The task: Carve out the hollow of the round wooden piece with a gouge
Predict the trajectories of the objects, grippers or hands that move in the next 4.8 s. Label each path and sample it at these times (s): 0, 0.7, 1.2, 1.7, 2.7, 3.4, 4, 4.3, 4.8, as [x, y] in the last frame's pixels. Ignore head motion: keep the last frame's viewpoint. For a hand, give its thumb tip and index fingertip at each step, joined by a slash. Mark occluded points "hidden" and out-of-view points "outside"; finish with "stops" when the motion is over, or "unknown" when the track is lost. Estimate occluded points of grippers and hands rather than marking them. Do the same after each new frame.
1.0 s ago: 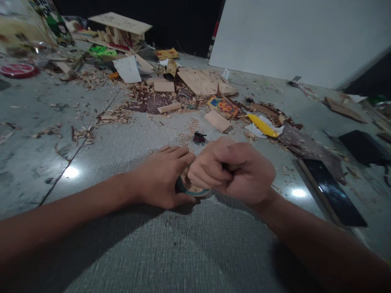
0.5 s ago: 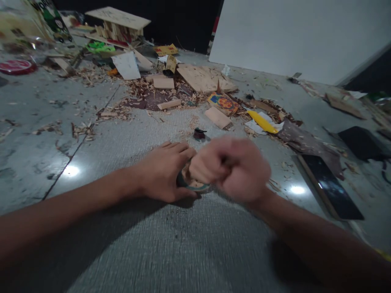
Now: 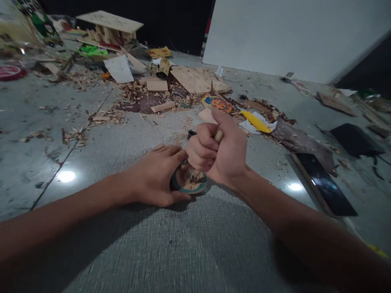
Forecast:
wooden-handled gouge: [208, 155] [193, 165] [200, 160] [205, 158] [197, 167] [212, 156] [208, 158] [212, 154] [202, 161]
right hand: [216, 95]/[226, 149] [195, 112]/[212, 163] unknown

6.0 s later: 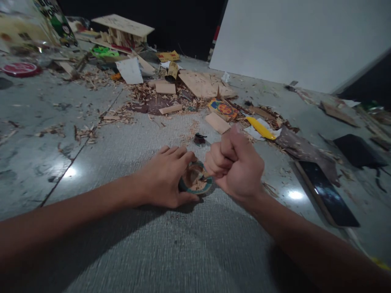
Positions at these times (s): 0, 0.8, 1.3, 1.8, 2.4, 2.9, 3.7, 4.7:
wooden-handled gouge: [215, 161] [216, 157] [207, 159] [195, 162] [207, 156] [225, 152] [209, 162] [226, 169]
right hand: [237, 113]/[239, 165] [218, 126]/[231, 146] [199, 138]/[218, 176] [176, 119]/[195, 146] [202, 120]/[218, 141] [248, 90]/[238, 152] [204, 123]/[221, 157] [236, 130]/[244, 165]

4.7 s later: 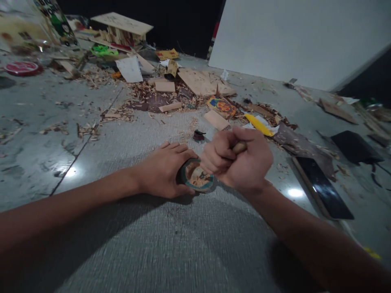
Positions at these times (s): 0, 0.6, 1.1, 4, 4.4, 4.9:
wooden-handled gouge: [222, 160] [217, 162] [208, 162] [272, 146] [246, 150] [228, 149]
right hand: [231, 124]/[240, 157] [219, 128]/[233, 161] [195, 129]/[215, 162] [263, 99]/[275, 134] [262, 96]/[259, 145] [236, 108]/[237, 154]

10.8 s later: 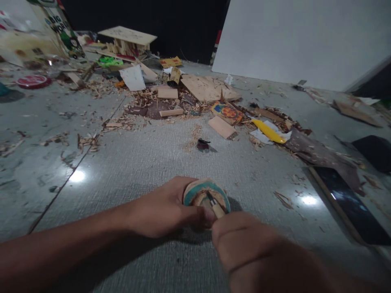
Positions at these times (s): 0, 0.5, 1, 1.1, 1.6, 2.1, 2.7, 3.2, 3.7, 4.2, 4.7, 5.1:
round wooden piece with teal rim: [206, 202] [207, 203] [207, 210] [207, 211] [210, 211] [209, 212] [209, 213] [208, 209] [209, 206] [208, 201] [206, 201] [205, 196]
wooden-handled gouge: hidden hidden [234, 214] [241, 207] [257, 177] [271, 208] [252, 173] [268, 210] [274, 177] [283, 194] [249, 168] [258, 168]
left hand: [230, 220]/[216, 220] [222, 226]/[215, 219] [217, 225]/[209, 223] [220, 227]/[208, 224] [220, 228]/[210, 226] [225, 230]/[210, 222] [222, 228]/[210, 224] [228, 221]/[210, 218] [225, 224]/[214, 215] [229, 214]/[214, 205] [227, 212]/[214, 205] [224, 199]/[221, 184]

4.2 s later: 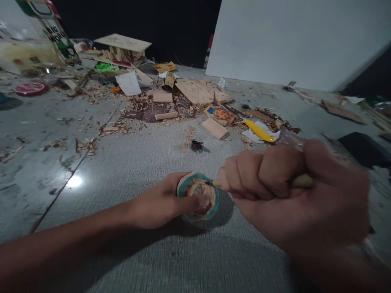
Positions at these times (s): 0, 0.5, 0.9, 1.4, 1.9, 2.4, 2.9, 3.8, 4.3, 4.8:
round wooden piece with teal rim: [199, 196] [197, 196] [196, 192] [196, 192] [195, 189] [192, 185] [189, 179] [193, 188] [193, 192] [195, 192]
wooden-handled gouge: [252, 183] [234, 164] [241, 164] [242, 170] [232, 166] [237, 173] [236, 172] [235, 170] [235, 179] [235, 178]
left hand: [216, 207]/[205, 200] [215, 205]/[204, 200] [212, 194]/[212, 181] [210, 200]/[210, 181] [208, 197]/[207, 177] [205, 190]/[206, 176] [201, 184]/[200, 164] [204, 193]/[206, 173] [208, 200]/[205, 179] [209, 197]/[206, 185]
right hand: [288, 112]/[292, 193] [258, 130]/[262, 158] [267, 126]/[273, 156] [279, 125]/[279, 168] [254, 130]/[261, 156] [288, 107]/[283, 185] unknown

